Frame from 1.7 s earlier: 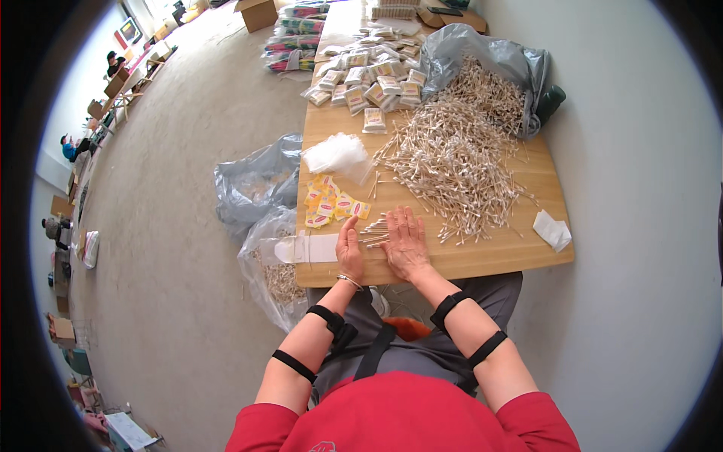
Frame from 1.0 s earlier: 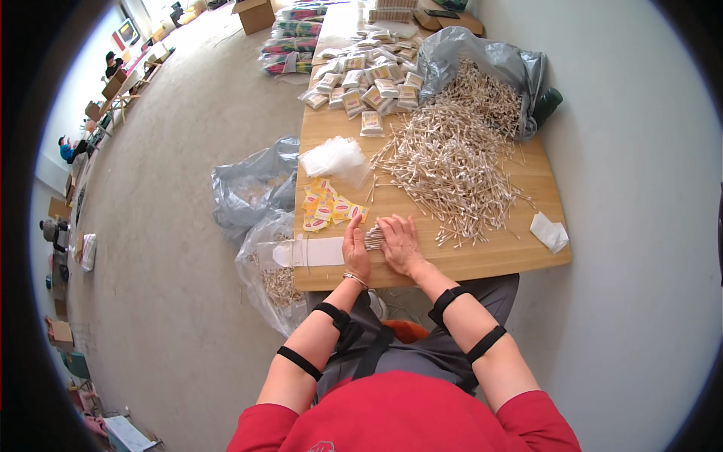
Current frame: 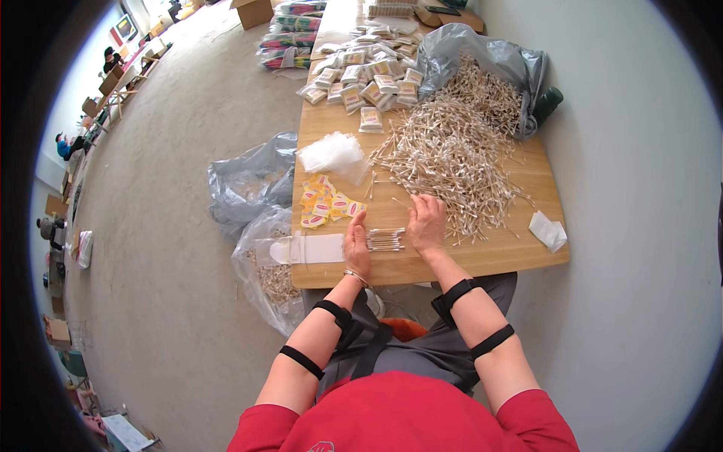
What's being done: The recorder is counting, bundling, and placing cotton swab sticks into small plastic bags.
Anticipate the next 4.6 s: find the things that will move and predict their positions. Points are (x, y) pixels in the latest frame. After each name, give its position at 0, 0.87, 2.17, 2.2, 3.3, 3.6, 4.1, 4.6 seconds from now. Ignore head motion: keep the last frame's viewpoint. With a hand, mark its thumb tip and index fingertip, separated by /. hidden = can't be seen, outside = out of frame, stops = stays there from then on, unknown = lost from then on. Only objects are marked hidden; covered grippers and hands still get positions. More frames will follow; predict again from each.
right hand: (407, 213)/(410, 203) (373, 261)/(377, 230) (380, 264)/(382, 238) (381, 263)/(382, 240) (391, 241)/(390, 226) (387, 239)/(393, 217) (385, 248)/(395, 219) (398, 220)/(398, 219)

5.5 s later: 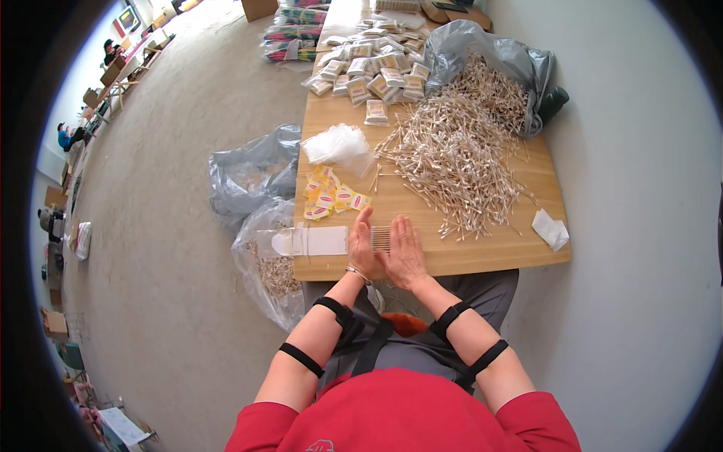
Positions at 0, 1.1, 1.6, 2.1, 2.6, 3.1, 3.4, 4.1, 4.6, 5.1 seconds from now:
bundle of cotton swabs: (383, 238) (381, 238) (380, 237) (381, 236) (380, 235) (381, 243) (380, 242) (368, 240) (337, 240) (330, 241)
left hand: (361, 222)/(367, 208) (387, 282)/(381, 249) (393, 281)/(381, 246) (393, 274)/(380, 240) (394, 268)/(379, 236) (379, 261)/(379, 233) (381, 256)/(377, 231) (367, 251)/(364, 230) (319, 232)/(320, 218) (312, 228)/(319, 213)
right hand: (383, 249)/(397, 221) (374, 264)/(393, 223) (383, 258)/(392, 224) (381, 262)/(392, 224) (379, 263)/(391, 224) (376, 266)/(392, 224) (376, 263)/(391, 224) (363, 262)/(378, 228) (331, 259)/(348, 225) (328, 260)/(343, 225)

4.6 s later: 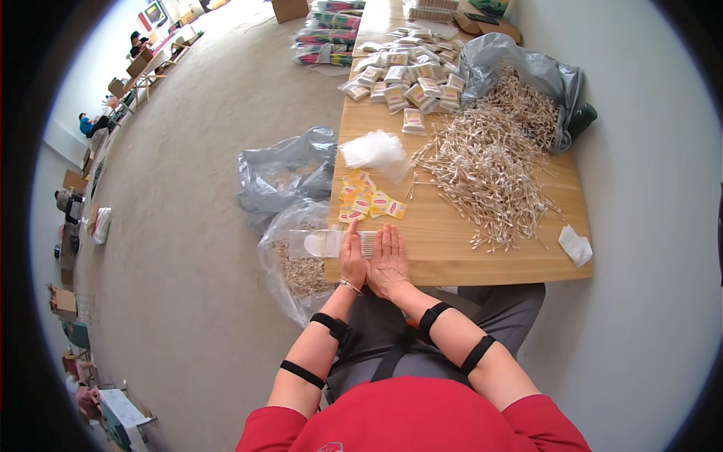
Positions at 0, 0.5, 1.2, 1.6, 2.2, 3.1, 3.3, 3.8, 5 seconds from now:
bundle of cotton swabs: (369, 244) (363, 244) (341, 241) (326, 242) (313, 243) (328, 243) stops
small clear plastic bag: (311, 243) (311, 243) (327, 241) (320, 242) (309, 243) (324, 243) stops
yellow paper label: (395, 209) (395, 209) (395, 209) (395, 209) (395, 209) (395, 209) (396, 208) (400, 208) (336, 240)
left hand: (352, 235)/(353, 221) (346, 230)/(353, 216) (329, 252)/(325, 219) (323, 257)/(325, 227) (313, 235)/(316, 236) (316, 231)/(320, 235) stops
right hand: (362, 262)/(381, 230) (359, 263)/(376, 230) (338, 262)/(356, 229) (326, 264)/(342, 230) (314, 263)/(333, 228) (366, 227)/(374, 204) (397, 216)/(400, 199) (403, 213)/(406, 205) (344, 241)/(350, 243)

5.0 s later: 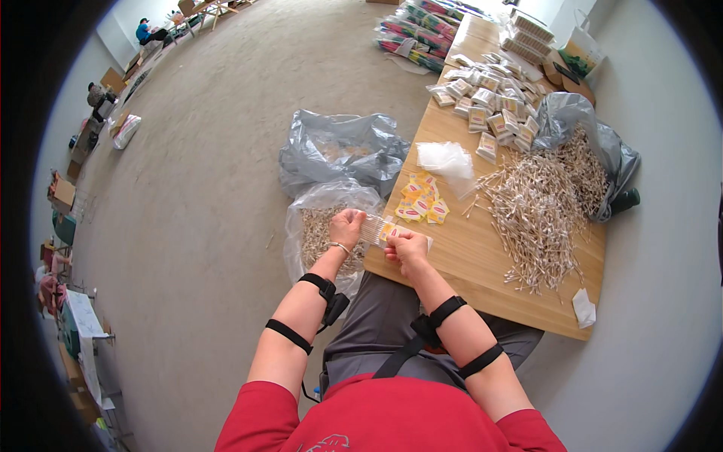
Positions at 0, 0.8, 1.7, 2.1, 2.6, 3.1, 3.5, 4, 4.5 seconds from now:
bundle of cotton swabs: hidden hidden hidden (469, 261) (465, 259) (458, 261) (456, 250) (465, 254) (460, 255)
left hand: (363, 212)/(362, 216) (362, 212)/(362, 217) (360, 204)/(352, 187) (457, 267)/(463, 256) (459, 267)/(460, 264) (458, 269)/(459, 264) (459, 267)/(460, 256) (452, 254)/(455, 235) (459, 258)/(461, 257)
right hand: (387, 234)/(392, 238) (379, 239)/(382, 235) (471, 238)/(472, 233) (477, 271)/(481, 261) (484, 254)/(486, 251) (514, 250)/(517, 246) (470, 247)/(468, 242) (467, 275)/(488, 260) (489, 268)/(491, 265)

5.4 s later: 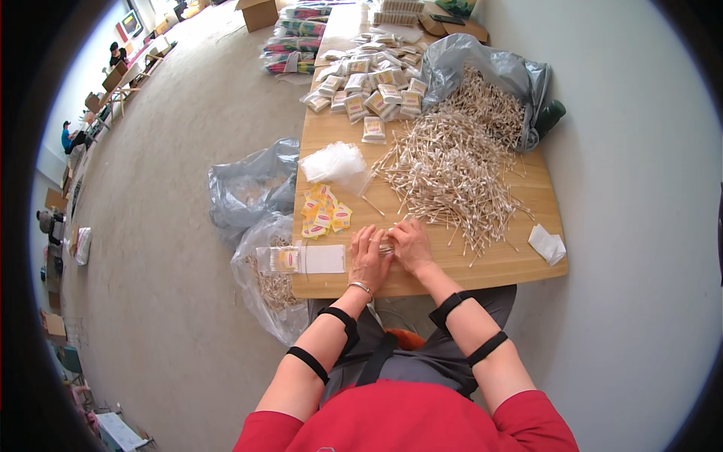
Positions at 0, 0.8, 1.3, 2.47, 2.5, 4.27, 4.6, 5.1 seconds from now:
left hand: (391, 252)/(383, 235) (390, 255)/(388, 249) (391, 256)/(388, 248) (382, 248)/(377, 234) (379, 245)/(375, 232) (353, 235)/(356, 223) (353, 236)/(356, 224) (360, 239)/(359, 225)
right hand: (393, 238)/(388, 232) (383, 230)/(394, 224) (408, 228)/(408, 227) (410, 238)/(415, 220) (403, 243)/(413, 221) (406, 235)/(412, 214) (410, 244)/(410, 236) (411, 244)/(414, 245)

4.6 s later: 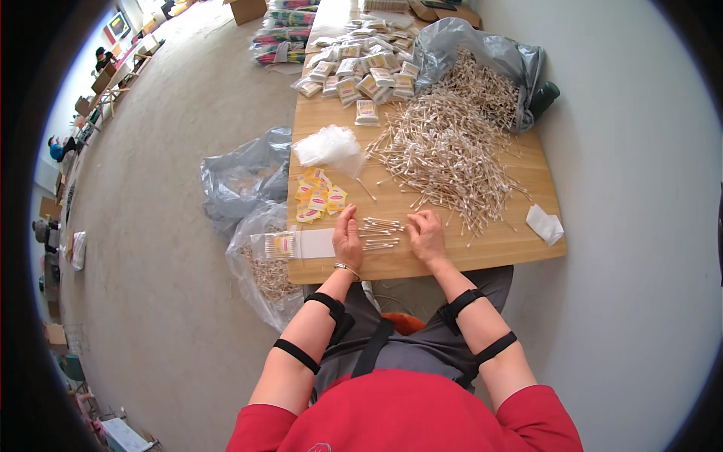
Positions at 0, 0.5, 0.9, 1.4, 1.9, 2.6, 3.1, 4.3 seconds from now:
left hand: (352, 219)/(354, 207) (359, 222)/(358, 207) (355, 225)/(357, 207) (354, 227)/(358, 208) (353, 216)/(353, 205) (390, 243)/(372, 213) (381, 245)/(362, 213) (361, 226)/(352, 208)
right hand: (410, 226)/(409, 218) (410, 226)/(413, 227) (396, 230)/(394, 229) (395, 227)/(394, 227) (407, 220)/(406, 219) (296, 259)/(299, 264) (396, 216)/(389, 208) (404, 224)/(408, 206)

